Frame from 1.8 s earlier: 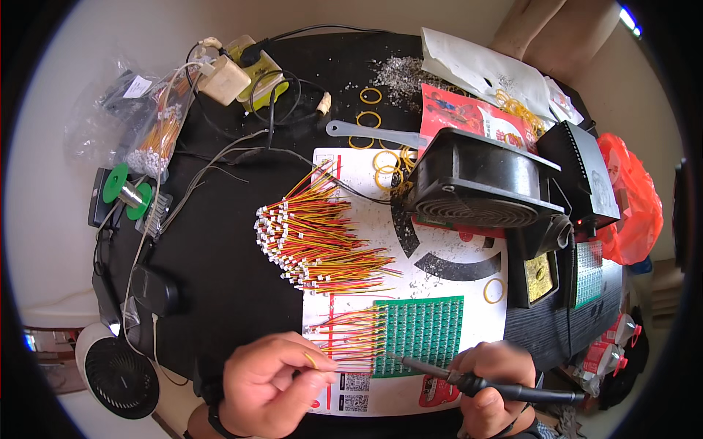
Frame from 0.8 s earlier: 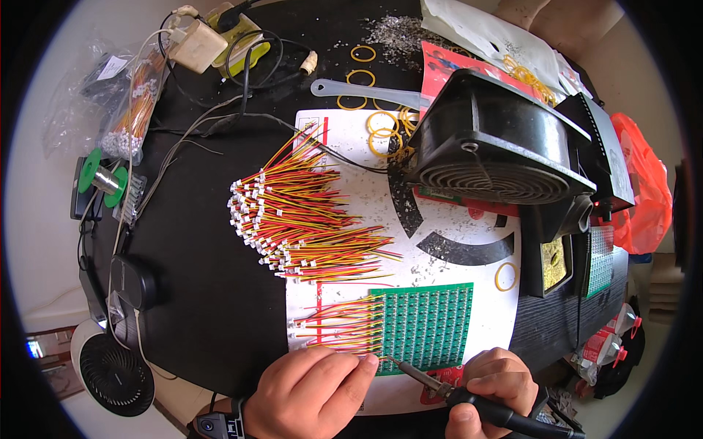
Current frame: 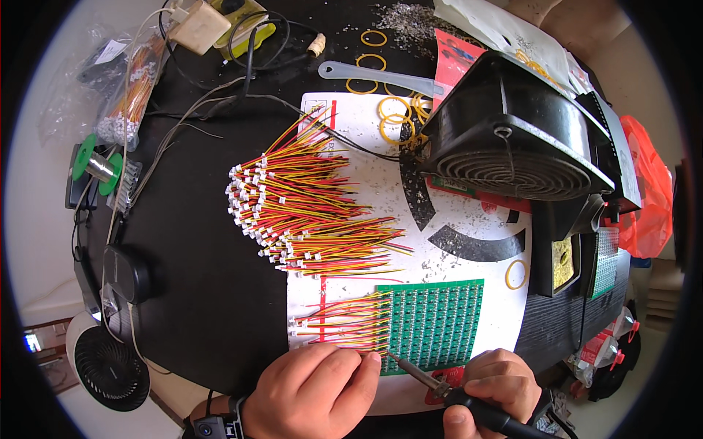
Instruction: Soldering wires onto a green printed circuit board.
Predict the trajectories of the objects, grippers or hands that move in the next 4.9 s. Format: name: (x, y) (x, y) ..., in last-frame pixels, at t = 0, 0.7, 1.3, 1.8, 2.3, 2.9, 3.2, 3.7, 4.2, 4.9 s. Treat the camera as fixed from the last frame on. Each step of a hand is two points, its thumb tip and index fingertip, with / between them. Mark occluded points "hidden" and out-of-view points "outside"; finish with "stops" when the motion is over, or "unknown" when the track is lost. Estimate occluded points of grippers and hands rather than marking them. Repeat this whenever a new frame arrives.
left hand: (360, 365)/(372, 359) (362, 374)/(371, 360) (362, 375)/(366, 371) (363, 376)/(367, 368) (369, 379)/(376, 366) (361, 377)/(364, 367) (363, 375)/(366, 367) (361, 375)/(367, 365) stops
right hand: (450, 407)/(475, 387) (464, 416)/(489, 391) (450, 410)/(473, 389) (448, 408)/(474, 390) (461, 414)/(485, 395) (442, 411)/(467, 390) (440, 416)/(480, 387) (450, 409)/(473, 389) (448, 408)/(487, 383) (452, 412)/(475, 392)

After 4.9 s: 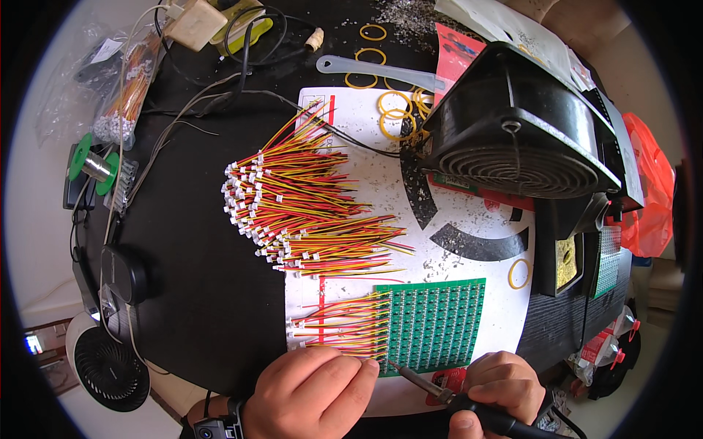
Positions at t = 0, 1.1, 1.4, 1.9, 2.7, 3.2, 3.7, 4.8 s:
black soldering iron: (468, 407) (466, 410) (464, 406) (473, 407) (480, 408) (605, 339) (598, 283) (600, 332)
red and yellow wire with white connector: (349, 352) (351, 358) (350, 352) (350, 353) (351, 354) (365, 361) (349, 400) (349, 400)
left hand: (359, 373)/(366, 368) (357, 380)/(367, 371) (358, 376)/(369, 365) (358, 377)/(367, 366) (361, 377)/(369, 366) (365, 372)/(379, 366) (301, 328)/(311, 323) (273, 341)/(259, 338)
right hand: (455, 415)/(479, 394) (453, 416)/(479, 396) (435, 414)/(475, 387) (444, 416)/(482, 389) (466, 414)/(488, 393) (584, 363)/(616, 339) (585, 299)/(609, 256) (586, 352)/(616, 317)

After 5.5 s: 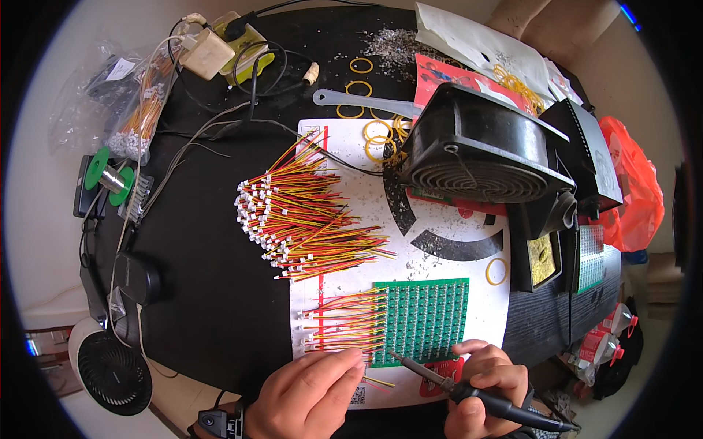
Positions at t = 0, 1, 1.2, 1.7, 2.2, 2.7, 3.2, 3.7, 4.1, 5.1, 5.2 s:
black soldering iron: (475, 396) (463, 395) (458, 393) (455, 393) (468, 399) (460, 395) (454, 394) (454, 393) (458, 396) (452, 394) (459, 398)
red and yellow wire with white connector: (368, 378) (359, 349) (357, 348) (356, 349) (361, 349) (355, 354) stops
left hand: (347, 371)/(359, 367) (355, 372)/(377, 354) (356, 369)/(376, 354) (355, 371)/(375, 355) (359, 371)/(379, 357) (364, 374)/(375, 367) (364, 369)/(374, 364) stops
right hand: (457, 409)/(475, 380) (449, 401)/(470, 379) (445, 399)/(466, 378) (441, 400)/(463, 379) (457, 412)/(476, 391) (450, 405)/(469, 385) (444, 402)/(464, 384) (445, 403)/(466, 385) (448, 403)/(468, 386) (442, 402)/(463, 384) (448, 407)/(469, 388)

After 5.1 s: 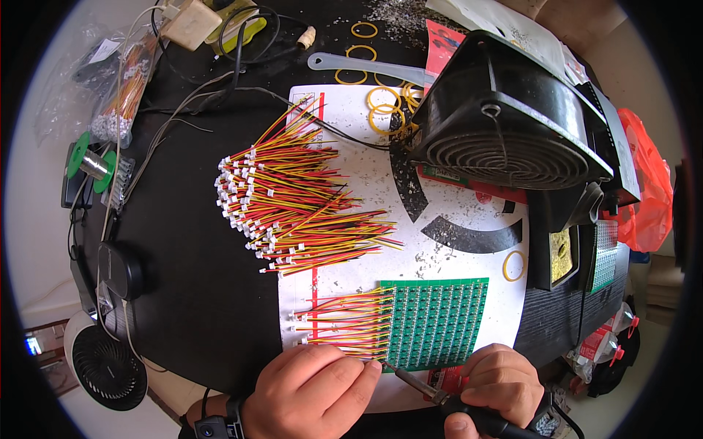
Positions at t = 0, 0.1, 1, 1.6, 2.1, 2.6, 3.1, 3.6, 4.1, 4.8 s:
black soldering iron: (462, 408) (470, 413) (514, 403) (512, 407) (507, 404) (494, 405) (488, 403) (478, 401) (475, 401) (482, 404)
red and yellow wire with white connector: hidden hidden (314, 264) (303, 306) (357, 348) (386, 397) (385, 362) (365, 348) stops
left hand: (363, 379)/(369, 370) (363, 380)/(371, 369) (283, 292)/(287, 286) (258, 309)/(250, 312) (329, 350)/(328, 346) (364, 380)/(378, 379) (367, 373)/(385, 362) (364, 370)/(379, 355) stops
right hand: (450, 416)/(475, 398) (457, 423)/(481, 402) (510, 409)/(527, 385) (503, 411)/(520, 387) (497, 409)/(516, 387) (479, 408)/(501, 390) (478, 407)/(499, 388) (464, 406)/(488, 386) (461, 406)/(485, 388) (467, 418)/(492, 395)

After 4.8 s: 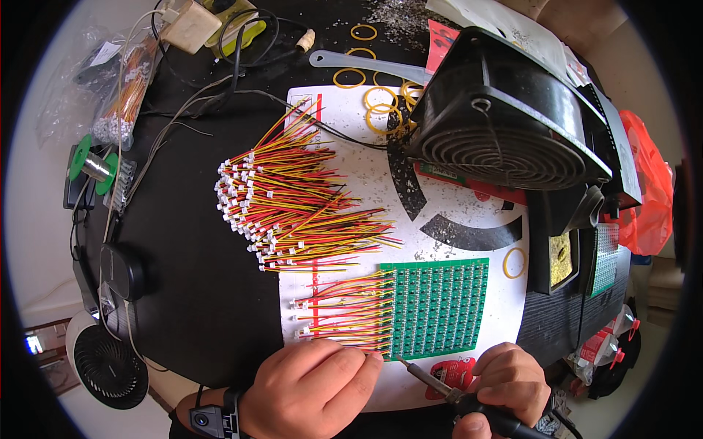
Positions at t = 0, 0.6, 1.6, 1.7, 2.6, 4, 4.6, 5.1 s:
black soldering iron: (476, 406) (468, 406) (464, 404) (464, 404) (466, 405) (468, 407) (462, 405) (460, 407)
left hand: (358, 371)/(375, 355) (365, 378)/(372, 369) (367, 379)/(372, 366) (369, 380)/(374, 366) (368, 381)/(372, 371) (368, 381)/(372, 369) (362, 375)/(370, 362) (359, 371)/(369, 360)
right hand: (460, 420)/(485, 397) (455, 414)/(480, 395) (452, 413)/(475, 394) (452, 413)/(475, 394) (453, 411)/(477, 393) (430, 416)/(471, 398) (450, 412)/(474, 395) (447, 414)/(472, 397)

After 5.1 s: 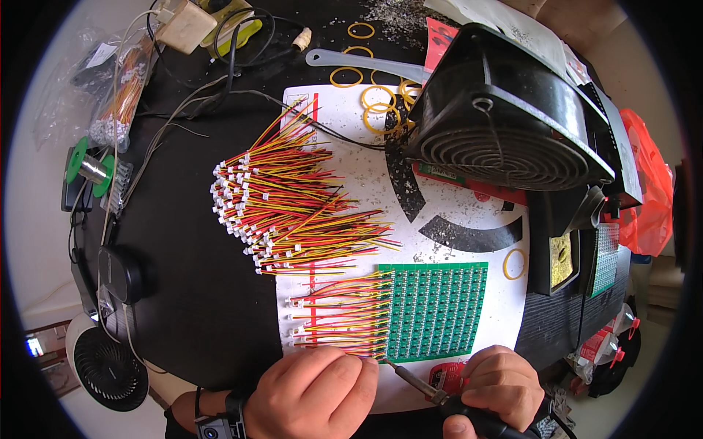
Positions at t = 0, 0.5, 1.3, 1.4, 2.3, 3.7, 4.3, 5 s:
black soldering iron: (460, 409) (457, 406) (466, 412) (466, 410) (473, 413) (601, 290) (601, 296) (597, 327)
red and yellow wire with white connector: (354, 354) (350, 352) (353, 358) (353, 355) (355, 356) (333, 378) (333, 378) hidden
red and yellow wire with white connector: hidden hidden hidden hidden hidden (306, 270) (292, 280) (411, 327)
left hand: (359, 374)/(369, 362) (355, 372)/(367, 362) (357, 380)/(369, 368) (356, 377)/(370, 364) (358, 379)/(373, 366) (245, 285)/(238, 276) (251, 295)/(242, 295) (368, 323)/(384, 310)
right hand: (448, 417)/(472, 399) (444, 415)/(470, 395) (453, 425)/(477, 405) (452, 421)/(477, 401) (460, 429)/(484, 407) (591, 317)/(617, 276) (592, 328)/(618, 286) (589, 364)/(615, 323)

